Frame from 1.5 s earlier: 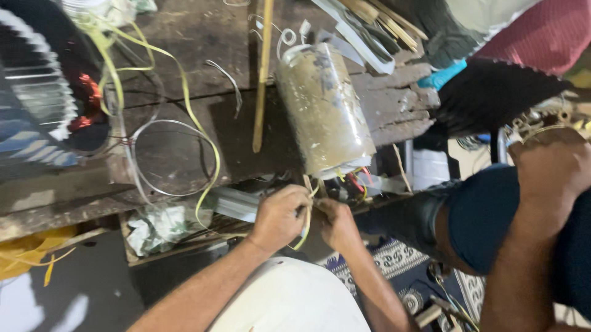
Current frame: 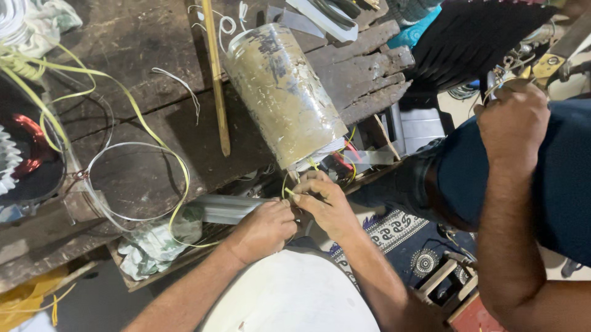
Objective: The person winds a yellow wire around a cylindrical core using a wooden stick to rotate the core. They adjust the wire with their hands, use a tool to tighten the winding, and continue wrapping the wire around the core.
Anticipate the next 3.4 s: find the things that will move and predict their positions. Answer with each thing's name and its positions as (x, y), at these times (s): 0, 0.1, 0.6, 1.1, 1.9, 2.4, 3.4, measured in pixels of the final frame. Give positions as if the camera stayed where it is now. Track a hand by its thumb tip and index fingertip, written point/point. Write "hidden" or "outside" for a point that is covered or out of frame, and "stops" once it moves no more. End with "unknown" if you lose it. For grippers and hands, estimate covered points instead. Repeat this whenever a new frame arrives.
long yellow binding ribbon: (205, 245) (205, 244) (270, 209) (263, 217) (244, 229) (214, 195) (248, 186)
left hand: (288, 235)/(287, 234) (289, 234)/(291, 231) (266, 205)/(268, 202) (276, 206)/(268, 207) (288, 218)/(274, 213) (234, 211)/(241, 206) (253, 217)/(240, 201)
right hand: (297, 200)/(295, 194) (308, 196)/(305, 193) (350, 165)/(350, 168) (339, 165)/(341, 153) (311, 173)/(319, 162) (317, 203)/(314, 208) (355, 179)/(371, 149)

